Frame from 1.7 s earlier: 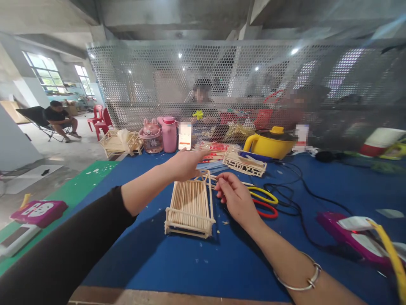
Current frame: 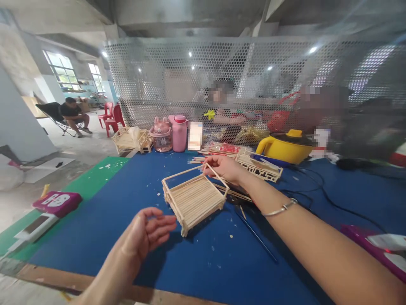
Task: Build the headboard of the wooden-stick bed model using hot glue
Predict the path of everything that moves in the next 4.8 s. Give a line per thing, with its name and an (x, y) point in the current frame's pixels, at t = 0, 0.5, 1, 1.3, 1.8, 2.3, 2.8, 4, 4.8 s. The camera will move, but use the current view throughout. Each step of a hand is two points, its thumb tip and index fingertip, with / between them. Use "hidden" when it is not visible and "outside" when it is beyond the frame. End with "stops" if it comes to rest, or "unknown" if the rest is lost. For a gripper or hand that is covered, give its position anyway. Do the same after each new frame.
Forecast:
wooden-stick bed model: (195, 197) (196, 193) (199, 195) (201, 198) (200, 198) (201, 196) (190, 218) (216, 225) (210, 224)
left hand: (151, 205)/(160, 219) (196, 215)/(200, 214) (187, 185)/(186, 191) (184, 184)/(185, 189) (184, 184)/(185, 189) (186, 183)/(183, 179) (183, 171)/(179, 178) (204, 189)/(205, 178) (205, 186)/(208, 181)
right hand: (203, 172)/(204, 167) (220, 144)/(220, 146) (211, 223)/(208, 206) (207, 210)/(206, 204) (205, 210)/(205, 202) (243, 185)/(232, 182) (264, 169)/(253, 173) (214, 209)/(206, 188) (208, 204)/(205, 194)

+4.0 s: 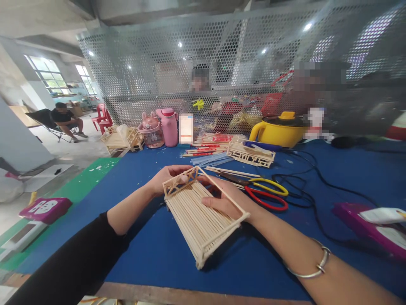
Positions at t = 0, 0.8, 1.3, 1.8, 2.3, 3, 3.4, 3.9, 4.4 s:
wooden-stick bed model: (202, 215) (196, 215) (195, 214) (196, 218) (201, 206) (184, 186) stops
left hand: (191, 180)/(194, 170) (192, 178)/(197, 172) (190, 171)/(193, 170) (193, 171)/(197, 170) (187, 165)/(188, 165) (162, 166)/(165, 168) (162, 165)/(165, 171) (157, 177)/(160, 175) (163, 179)/(161, 178)
right hand: (201, 200)/(194, 179) (196, 195)/(194, 185) (195, 196)/(191, 185) (194, 199)/(190, 187) (198, 187)/(192, 179) (197, 164)/(192, 150) (201, 166)/(193, 159) stops

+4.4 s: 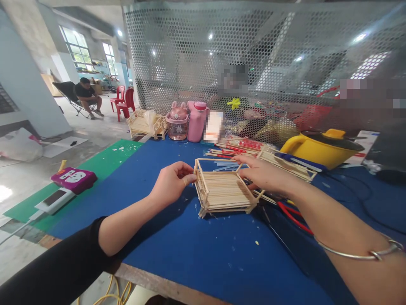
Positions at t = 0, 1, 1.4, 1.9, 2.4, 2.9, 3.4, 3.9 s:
wooden-stick bed model: (225, 190) (266, 205) (266, 205) (265, 204) (261, 203) (264, 211) (243, 206) (250, 206)
left hand: (197, 176)/(194, 175) (211, 177)/(202, 172) (204, 178)/(203, 172) (206, 177)/(200, 167) (201, 171)/(194, 164) (201, 175)/(207, 176) (202, 164)/(207, 163) (185, 155)/(186, 160)
right hand: (237, 170)/(228, 161) (255, 173)/(260, 184) (256, 173)/(261, 183) (254, 173)/(252, 181) (254, 164)/(251, 175) (272, 174)/(283, 195) (261, 201)/(280, 229) (260, 212)/(261, 216)

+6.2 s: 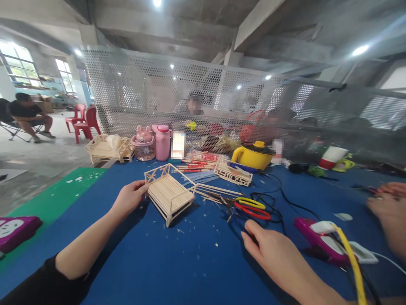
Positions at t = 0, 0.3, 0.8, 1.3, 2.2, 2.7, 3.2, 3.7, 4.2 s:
red and yellow handled scissors: (242, 205) (242, 205) (237, 202) (235, 202) (237, 199) stops
dark long-handled pincers: (236, 217) (228, 237) (219, 231) stops
short wooden stick: hidden (236, 231) (236, 231) (236, 231) (236, 231) (236, 231) (235, 228) (220, 222) (199, 212)
long wooden stick: hidden hidden hidden hidden (218, 203) (203, 210) (205, 208) (201, 201) (201, 201)
right hand: (245, 235)/(249, 244) (243, 260)/(245, 268) (248, 211)/(247, 212) (251, 216)/(246, 215) (244, 207)/(244, 207) (235, 214)/(240, 221) (229, 242)/(234, 251) (227, 225)/(229, 234) (231, 247)/(230, 212)

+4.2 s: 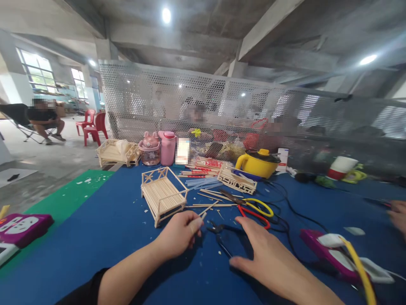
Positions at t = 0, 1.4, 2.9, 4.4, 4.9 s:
wooden-stick bed model: (164, 196) (169, 198) (172, 206) (177, 204) (174, 203)
blue hot glue gun: (246, 175) (250, 160) (194, 189) (254, 175) (250, 174)
short wooden stick: (202, 218) (198, 230) stops
left hand: (204, 219)/(203, 229) (158, 182)/(161, 173) (164, 199)/(167, 176) (167, 196)/(172, 181) (164, 200)/(169, 183)
right hand: (234, 256)/(234, 220) (242, 161)/(242, 161) (183, 188)/(177, 180) (248, 175)/(243, 171) unknown

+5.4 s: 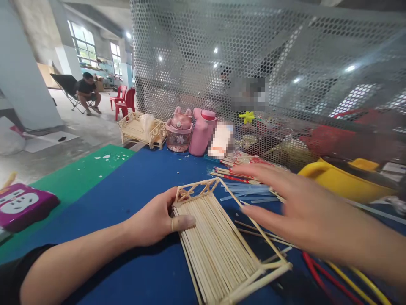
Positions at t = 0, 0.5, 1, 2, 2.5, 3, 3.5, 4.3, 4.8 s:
wooden-stick bed model: (222, 244) (218, 240) (220, 244) (292, 296) stops
red and yellow handled scissors: (330, 275) (330, 275) (330, 275) (329, 267) (361, 279) (360, 274) outside (375, 268) (352, 263)
left hand: (197, 222)/(198, 198) (197, 219)/(197, 199) (198, 220)/(196, 201) (177, 209)/(169, 185) outside outside outside (299, 232)/(287, 216) outside
right hand: (259, 209)/(245, 175) (205, 194)/(190, 177) (203, 195)/(192, 180) (347, 277)/(333, 259) (363, 294)/(342, 253) (358, 279)/(340, 248) outside/(393, 242) (384, 280)/(364, 245) (356, 276)/(355, 279)

